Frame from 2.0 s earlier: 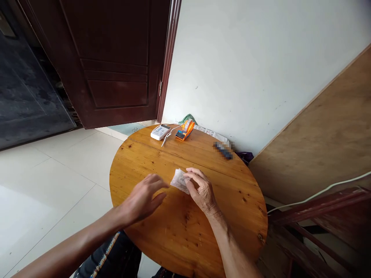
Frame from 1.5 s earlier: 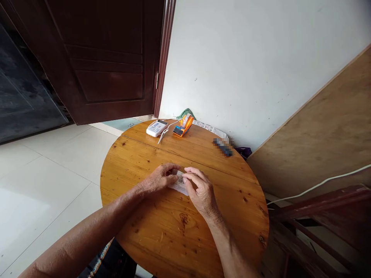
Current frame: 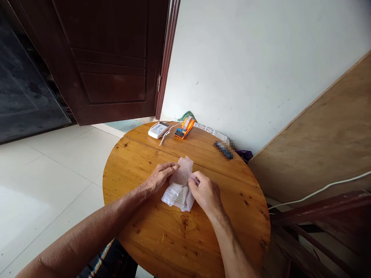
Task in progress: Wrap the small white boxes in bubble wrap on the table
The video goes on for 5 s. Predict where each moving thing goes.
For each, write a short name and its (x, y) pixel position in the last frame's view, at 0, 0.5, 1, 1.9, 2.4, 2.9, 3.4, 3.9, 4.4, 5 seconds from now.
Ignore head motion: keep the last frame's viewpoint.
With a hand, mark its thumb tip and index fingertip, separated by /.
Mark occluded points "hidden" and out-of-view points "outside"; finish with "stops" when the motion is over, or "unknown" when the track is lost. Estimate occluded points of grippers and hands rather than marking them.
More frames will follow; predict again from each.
pinkish bubble wrap sheet: (180, 185) (183, 180) (184, 176) (177, 181) (181, 190) (181, 188) (182, 186) (180, 178) (181, 186) (176, 186)
small white box: (177, 195) (179, 190) (181, 185) (180, 186) (226, 181) (230, 187) stops
left hand: (180, 166)/(181, 170) (169, 171)/(168, 171) (174, 168)/(173, 165) (172, 184)/(179, 167) (185, 222)/(191, 189) unknown
right hand: (190, 178)/(192, 182) (201, 177)/(200, 177) (196, 174)/(193, 171) (184, 194)/(183, 174) (223, 184)/(225, 175) (160, 200)/(157, 185) (191, 193)/(191, 176) (192, 193)/(195, 175) (192, 192)/(195, 176) (225, 187)/(233, 178)

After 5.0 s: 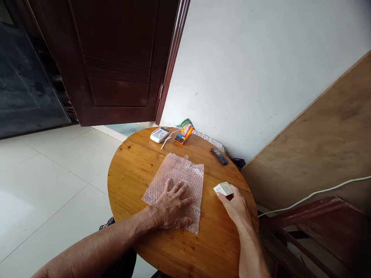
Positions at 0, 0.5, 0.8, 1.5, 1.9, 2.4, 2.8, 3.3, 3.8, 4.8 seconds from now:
pinkish bubble wrap sheet: (176, 188) (176, 188) (180, 190) (180, 190) (179, 190) (180, 188) (186, 177) (185, 177) (186, 179) (184, 176)
small white box: (223, 189) (187, 178) (186, 179) (180, 184) (180, 184) (181, 184) (181, 184) (182, 185) (182, 189) hidden
left hand: (193, 225)/(194, 200) (192, 225)/(198, 198) (177, 210)/(178, 197) (169, 208)/(171, 196) (160, 209)/(167, 203) (166, 198)/(166, 203) (174, 175)/(175, 178) (179, 180)/(178, 179) (177, 185)/(178, 183) (171, 179)/(171, 173)
right hand: (220, 190)/(228, 183) (184, 180)/(186, 172) (183, 183)/(186, 174) (180, 190)/(181, 175) (180, 191)/(181, 175) (193, 185)/(193, 176) (189, 188)/(191, 182) (189, 183)/(190, 187) (189, 185)/(191, 189) (180, 190)/(178, 185)

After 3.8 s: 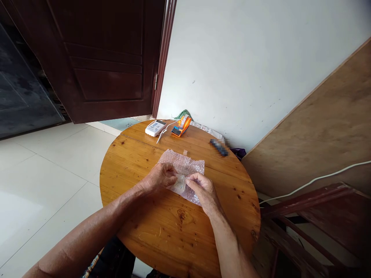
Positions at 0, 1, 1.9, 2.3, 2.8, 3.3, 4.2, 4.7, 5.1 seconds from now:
left hand: (174, 179)/(175, 177) (168, 174)/(168, 167) (174, 175)/(172, 175) (175, 183)/(183, 188) (179, 184)/(182, 182) (179, 184)/(183, 182) (182, 186)/(184, 182) (182, 187)/(183, 173) (179, 182)/(181, 172)
right hand: (187, 178)/(188, 183) (177, 185)/(174, 179) (177, 185)/(174, 175) (186, 188)/(181, 171) (196, 183)/(201, 173) (192, 187)/(189, 183) (186, 174)/(193, 165) (184, 186)/(190, 163) (183, 189)/(184, 162)

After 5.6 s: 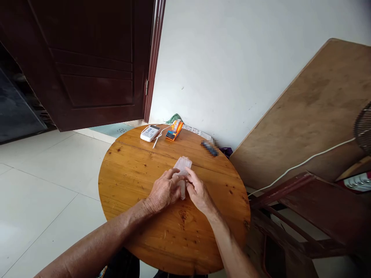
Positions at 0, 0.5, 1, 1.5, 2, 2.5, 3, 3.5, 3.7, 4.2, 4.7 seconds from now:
pinkish bubble wrap sheet: (183, 171) (181, 174) (180, 171) (182, 171) (179, 188) (180, 185) (180, 179) (179, 182) (179, 183) stops
left hand: (178, 187)/(185, 178) (178, 188)/(186, 181) (179, 188)/(185, 181) (178, 186)/(180, 178) (181, 189)/(179, 173) (175, 186)/(178, 179) (178, 176)/(175, 168) (181, 182)/(173, 163) (181, 183)/(175, 163) (181, 185)/(178, 164) (184, 186)/(180, 165)
right hand: (188, 182)/(185, 166) (185, 169)/(187, 166) (180, 164)/(182, 165) (182, 170)/(183, 170) (184, 191)/(180, 187) (184, 184)/(180, 183) (183, 173)/(180, 173) (182, 175)/(179, 175) (182, 172)/(180, 177) (181, 169)/(180, 175) (184, 168)/(183, 172)

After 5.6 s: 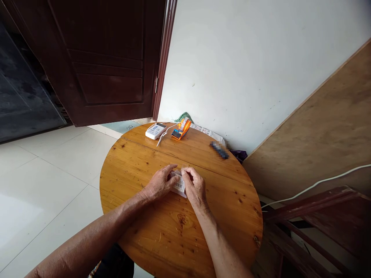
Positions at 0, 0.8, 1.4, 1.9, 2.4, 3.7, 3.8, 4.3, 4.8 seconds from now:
left hand: (177, 177)/(178, 167) (174, 188)/(180, 177) (175, 187)/(181, 175) (175, 187)/(181, 178) (178, 186)/(181, 177) (176, 187)/(180, 178) (175, 187)/(179, 178) stops
right hand: (183, 170)/(181, 174) (185, 171)/(183, 173) (186, 181)/(181, 179) (188, 184)/(181, 183) (183, 183)/(179, 186) (185, 182)/(181, 184) stops

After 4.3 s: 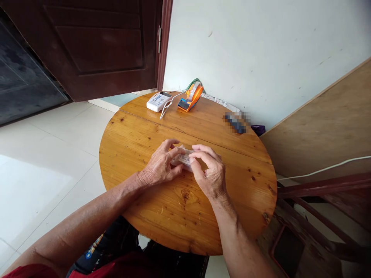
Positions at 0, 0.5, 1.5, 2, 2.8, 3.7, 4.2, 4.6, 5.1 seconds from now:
pinkish bubble wrap sheet: (183, 157) (183, 157) (185, 156) (186, 157) (188, 161) (182, 164) (184, 165) (188, 159) (192, 153)
small white box: hidden hidden hidden hidden hidden (180, 177) (181, 179) (184, 176) (187, 168)
left hand: (180, 165)/(186, 154) (178, 165)/(187, 154) (180, 160)/(179, 142) (179, 161)/(180, 143) (189, 168)/(187, 145) (183, 148)/(174, 157) (187, 153)/(179, 158) (182, 147)/(177, 152) (169, 150)/(172, 145)
right hand: (195, 157)/(188, 158) (193, 158)/(188, 160) (203, 153)/(199, 153) (196, 158)/(192, 151) (210, 147)/(205, 148) (196, 161)/(189, 143) (202, 148)/(207, 146) (202, 151)/(200, 155) (212, 150)/(210, 155)

